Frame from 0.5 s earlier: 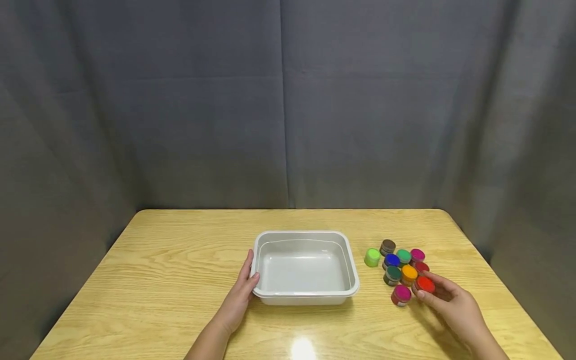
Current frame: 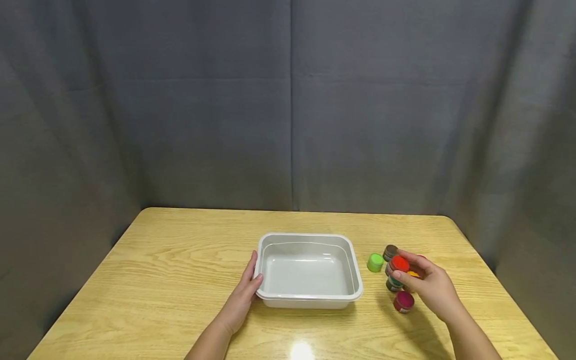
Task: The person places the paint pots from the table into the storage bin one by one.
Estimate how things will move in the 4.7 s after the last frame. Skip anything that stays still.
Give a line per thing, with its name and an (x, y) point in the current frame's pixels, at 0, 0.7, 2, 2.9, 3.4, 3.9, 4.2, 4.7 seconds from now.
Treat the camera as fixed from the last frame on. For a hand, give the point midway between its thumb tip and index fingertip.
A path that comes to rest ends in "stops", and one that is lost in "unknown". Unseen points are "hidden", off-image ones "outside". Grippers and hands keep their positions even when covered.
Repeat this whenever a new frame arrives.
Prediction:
bright red paint pot: (399, 266) (339, 251) (284, 253) (279, 262) stops
right hand: (389, 256) (333, 242) (281, 249) (277, 258) (279, 256) (294, 246) (307, 238) (339, 233)

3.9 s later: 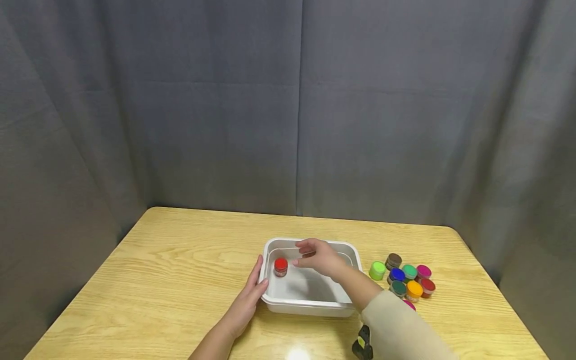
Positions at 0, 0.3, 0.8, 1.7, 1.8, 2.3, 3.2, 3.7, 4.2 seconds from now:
right hand: (296, 250) (310, 243) (341, 239) (390, 274) (393, 276) (393, 288) (392, 296) (392, 296) (392, 289)

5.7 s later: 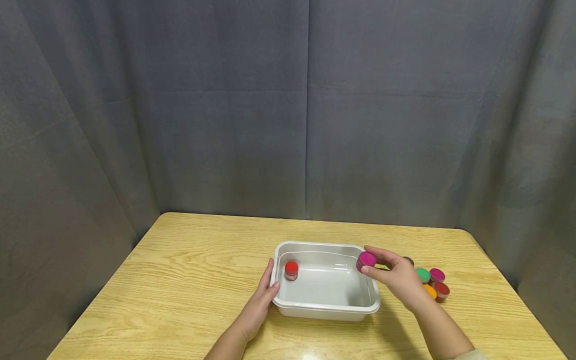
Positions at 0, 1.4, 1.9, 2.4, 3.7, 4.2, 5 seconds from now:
magenta paint pot: (366, 262) (314, 255) (307, 263) (306, 270) stops
right hand: (359, 252) (310, 250) (303, 258) (303, 265) (323, 249) (357, 243) (417, 260)

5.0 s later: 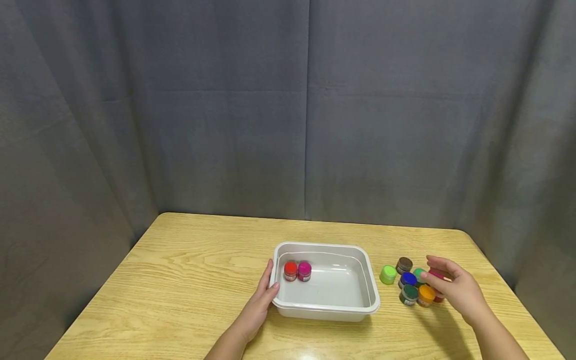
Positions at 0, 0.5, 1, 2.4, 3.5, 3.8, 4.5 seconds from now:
dark red paint pot: (438, 297) (438, 297) (440, 291) (440, 280) (379, 254) (358, 251) (326, 257)
right hand: (416, 260) (432, 273) (432, 280) (433, 270) (372, 245) (351, 242) (321, 250)

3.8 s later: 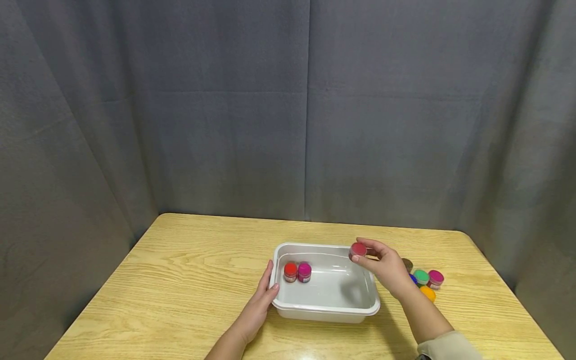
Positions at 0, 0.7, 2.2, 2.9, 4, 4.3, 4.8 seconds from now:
dark red paint pot: (357, 252) (326, 258) (318, 272) stops
right hand: (351, 243) (321, 250) (315, 264) (338, 249) (409, 266) (416, 275) (417, 284)

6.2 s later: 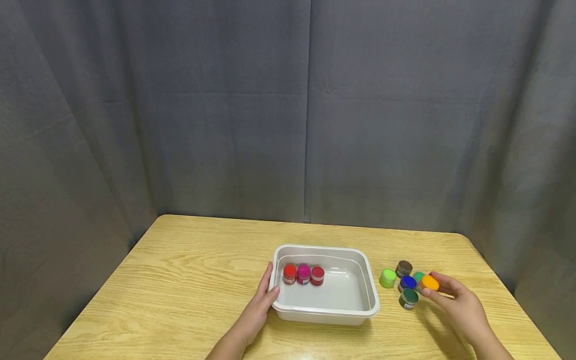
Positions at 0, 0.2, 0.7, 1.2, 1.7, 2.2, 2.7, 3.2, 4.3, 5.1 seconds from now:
orange-yellow paint pot: (429, 285) (423, 279) (396, 263) (364, 257) (341, 258) (335, 264) (335, 272) stops
right hand: (419, 275) (414, 269) (389, 254) (358, 249) (336, 249) (329, 257) (330, 266) (329, 269) (347, 250) (388, 256)

